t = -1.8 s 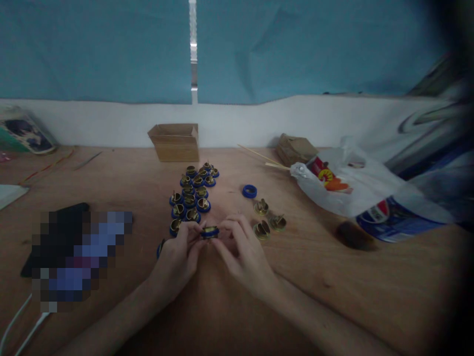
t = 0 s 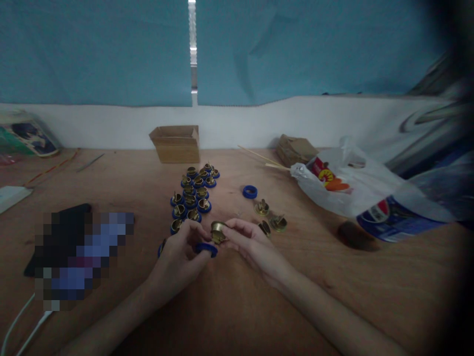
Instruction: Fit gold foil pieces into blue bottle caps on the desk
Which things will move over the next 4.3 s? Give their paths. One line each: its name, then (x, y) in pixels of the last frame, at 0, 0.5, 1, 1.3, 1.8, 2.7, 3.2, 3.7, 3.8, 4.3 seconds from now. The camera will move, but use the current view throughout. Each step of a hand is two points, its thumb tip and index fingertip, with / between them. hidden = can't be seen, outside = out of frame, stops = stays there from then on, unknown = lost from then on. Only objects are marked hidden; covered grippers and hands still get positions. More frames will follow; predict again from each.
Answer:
blue plastic cap ring: (207, 249) (215, 260) (213, 253) (209, 258) (205, 245) hidden hidden hidden hidden (209, 245)
gold foil piece: (218, 232) (216, 231) (214, 233) (215, 239) (218, 239) (211, 240) (211, 241) (208, 234) (207, 231) (206, 229)
left hand: (208, 245)/(204, 239) (213, 240)/(219, 245) (213, 235)/(219, 249) (217, 243)/(215, 254) (219, 251)/(214, 248) (217, 250)/(213, 233) (218, 251)/(211, 234) (214, 243)/(207, 230) (211, 237)/(207, 232) (203, 227)/(211, 233)
right hand: (222, 227)/(221, 230) (222, 245)/(219, 243) (224, 243)/(218, 231) (224, 235)/(223, 237) (228, 234)/(222, 238) (219, 236)/(220, 251) (219, 236)/(222, 253) (231, 219)/(232, 240) (236, 212)/(235, 233) (231, 217)/(229, 231)

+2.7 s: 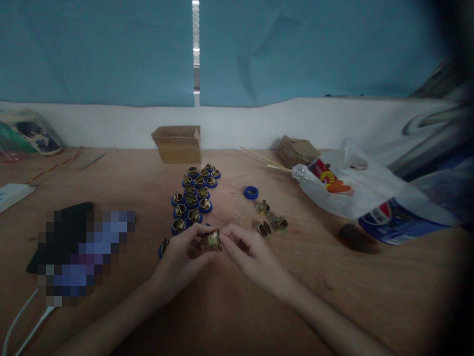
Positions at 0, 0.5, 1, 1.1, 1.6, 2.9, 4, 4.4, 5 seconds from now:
gold foil piece: (212, 240) (212, 240) (209, 234) (208, 231) (207, 229) (211, 233) (206, 230) (205, 228) (202, 225)
left hand: (218, 251)/(214, 233) (219, 251)/(212, 234) (215, 243)/(208, 230) (212, 237)/(208, 232) (204, 227)/(212, 233) (206, 229)/(216, 240) (199, 224)/(204, 240) (199, 225)/(206, 229) (195, 222)/(207, 226)
right hand: (220, 236)/(221, 251) (220, 236)/(222, 253) (232, 220)/(233, 240) (237, 212)/(236, 234) (232, 217)/(230, 231) (229, 227)/(225, 230) (235, 215)/(239, 214) (240, 220)/(233, 221) (211, 250)/(207, 233)

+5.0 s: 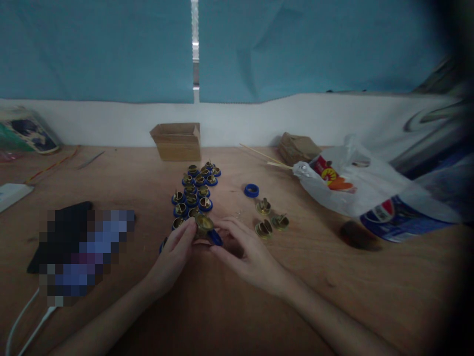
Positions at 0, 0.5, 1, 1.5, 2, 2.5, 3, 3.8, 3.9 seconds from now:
blue plastic cap ring: (215, 237) (260, 183) (251, 189) stops
gold foil piece: (203, 224) (206, 227) (215, 235) (210, 253) (279, 241) (284, 239) (289, 236) stops
blue plastic cap ring: (194, 215) (194, 215) (194, 215) (194, 215) (194, 215) (196, 217) (200, 227) (213, 229) (213, 229)
gold foil piece: (194, 213) (194, 213) (194, 213) (194, 213) (194, 213) (196, 213) (204, 224) (216, 235) (216, 234)
left hand: (196, 221)/(208, 225) (211, 229)/(208, 225) (219, 247)/(214, 233) (220, 261)/(215, 257) (206, 237)/(209, 238) (198, 218)/(195, 207) (205, 228)/(204, 220) (211, 245)/(213, 220) (211, 243)/(213, 222)
right hand: (212, 249)/(208, 232) (251, 188)/(258, 181) (245, 188)/(251, 182) (222, 252)/(217, 256) (287, 233)/(287, 237) (248, 223)/(247, 227) (227, 229)/(230, 235) (222, 238)/(223, 230) (222, 238)/(222, 230)

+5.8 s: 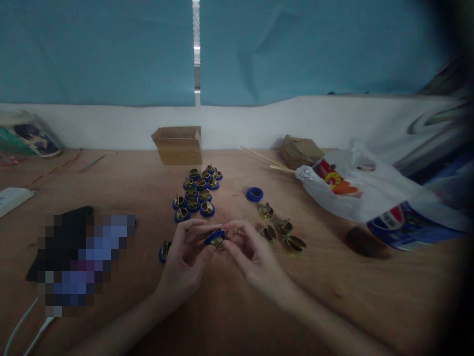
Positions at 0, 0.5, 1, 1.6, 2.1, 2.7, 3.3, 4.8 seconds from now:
blue plastic cap ring: (215, 236) (213, 235) (214, 241) (214, 241) (207, 234) (213, 248) (212, 239) (216, 261)
gold foil piece: (217, 242) (214, 243) (214, 249) (213, 244) (207, 237) (218, 244) (234, 223) (219, 237)
left hand: (214, 246)/(206, 225) (220, 252)/(211, 230) (223, 260)/(213, 234) (221, 258)/(212, 235) (208, 244)/(205, 228) (209, 242)/(217, 238) (210, 235)/(210, 230) (221, 244)/(225, 234)
right hand: (224, 241)/(223, 232) (222, 242)/(223, 237) (228, 247)/(226, 247) (227, 248)/(225, 251) (230, 234)/(228, 231) (220, 240)/(229, 246) (237, 222)/(244, 233) (225, 253)/(222, 249)

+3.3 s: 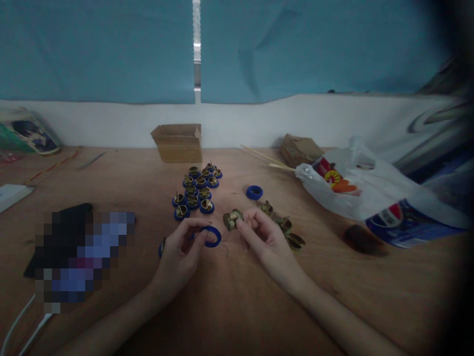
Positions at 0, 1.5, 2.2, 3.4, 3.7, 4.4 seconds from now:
blue plastic cap ring: (211, 236) (215, 257) (211, 264) (211, 258) (212, 257) (211, 248)
gold foil piece: (233, 220) (218, 234) (216, 241) (221, 247) (215, 242) (209, 230)
left hand: (209, 232)/(210, 228) (221, 241)/(225, 231) (221, 245)/(225, 239) (224, 251)/(230, 244) (216, 238)/(221, 237) (207, 226)/(212, 223)
right hand: (236, 219)/(244, 230) (225, 250)/(221, 246) (220, 254)/(231, 259) (226, 253)/(242, 266) (236, 229)/(241, 252) (230, 230)/(228, 231)

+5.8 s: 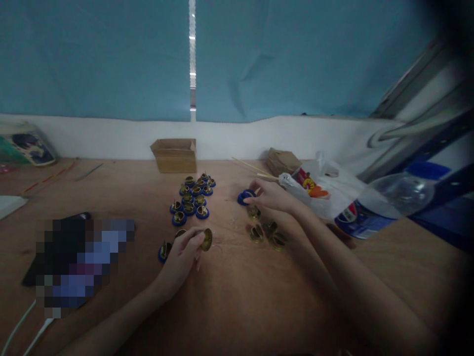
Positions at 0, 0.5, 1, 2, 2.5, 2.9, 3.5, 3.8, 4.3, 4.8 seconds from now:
gold foil piece: (205, 238) (205, 241) (208, 249) (209, 253) (293, 212) (291, 221) (286, 222) stops
blue cap with gold foil insert: (180, 235) (180, 235) (180, 235) (180, 235) (180, 235) (180, 235) (182, 236) (191, 229) (205, 235) (204, 237)
left hand: (204, 231)/(209, 239) (215, 245)/(213, 239) (213, 256)/(216, 240) (203, 263)/(217, 235) (215, 262)/(222, 260) (206, 245)/(210, 245) (190, 237)/(181, 236) (197, 232)/(195, 226) (212, 245)/(203, 229) (214, 250)/(200, 242)
right hand: (246, 199)/(251, 191) (239, 196)/(242, 189) (209, 254)/(220, 248) (216, 259)/(212, 256) (285, 212)/(293, 219) (281, 221)/(292, 227) (267, 207)/(269, 214) (225, 230)/(225, 235) (212, 250)/(211, 244) (216, 245)/(212, 235)

